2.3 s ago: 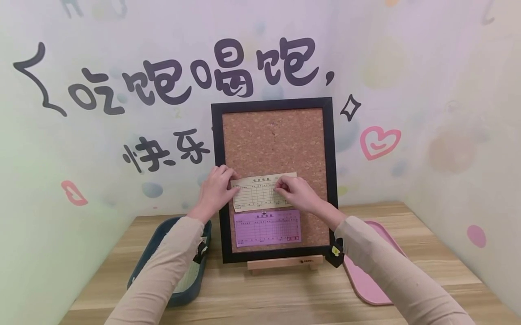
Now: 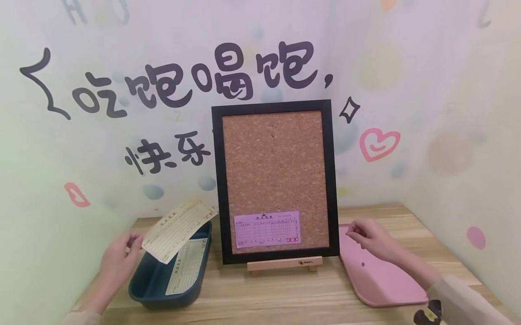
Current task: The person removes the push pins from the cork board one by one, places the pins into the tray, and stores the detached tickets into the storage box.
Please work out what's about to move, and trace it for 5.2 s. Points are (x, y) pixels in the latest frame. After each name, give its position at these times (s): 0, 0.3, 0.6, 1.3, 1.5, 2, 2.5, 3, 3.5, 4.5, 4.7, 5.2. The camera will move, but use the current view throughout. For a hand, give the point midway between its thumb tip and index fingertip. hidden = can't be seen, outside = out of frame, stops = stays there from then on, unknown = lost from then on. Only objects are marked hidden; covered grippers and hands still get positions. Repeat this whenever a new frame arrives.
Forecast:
pale yellow paper ticket: (179, 230) (174, 241) (172, 248) (180, 251) (184, 255) (186, 260) (187, 261) (185, 266) (191, 262) (186, 266) stops
left hand: (141, 238) (137, 254) (137, 265) (151, 269) (155, 271) (162, 273) (164, 272) (168, 267) (196, 243) (229, 231) stops
right hand: (346, 235) (355, 247) (362, 257) (372, 270) (373, 273) (370, 274) (371, 275) (372, 272) (360, 248) (281, 220) (273, 218) (270, 217)

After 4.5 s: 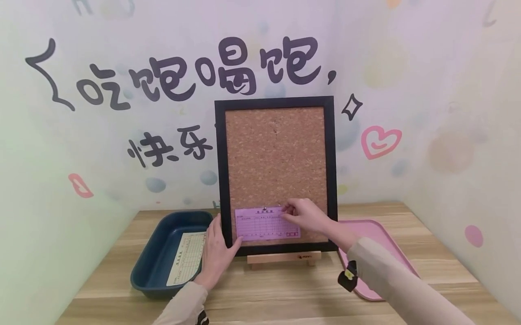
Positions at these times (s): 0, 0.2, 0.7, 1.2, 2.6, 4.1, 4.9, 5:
right hand: (281, 215) (274, 213) (271, 212) (269, 211) (264, 209) stops

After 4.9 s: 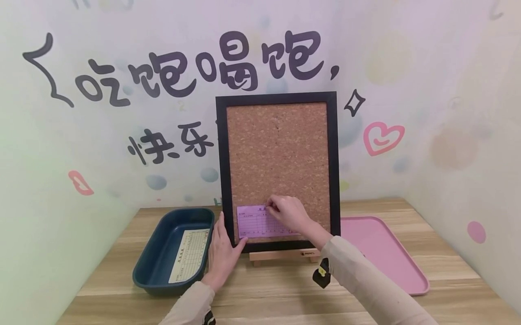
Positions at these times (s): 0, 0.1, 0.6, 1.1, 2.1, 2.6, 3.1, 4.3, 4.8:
left hand: (234, 224) (234, 224) (234, 224) (234, 224) (234, 224) (237, 212) (246, 213) (243, 217) (243, 218)
right hand: (267, 207) (267, 207) (267, 207) (268, 207) (278, 215) (284, 218) unknown

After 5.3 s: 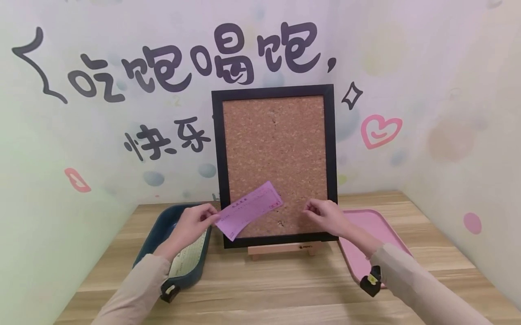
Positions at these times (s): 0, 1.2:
purple paper ticket: (248, 211) (181, 227)
left hand: (218, 218) (154, 247)
right hand: (304, 213) (356, 234)

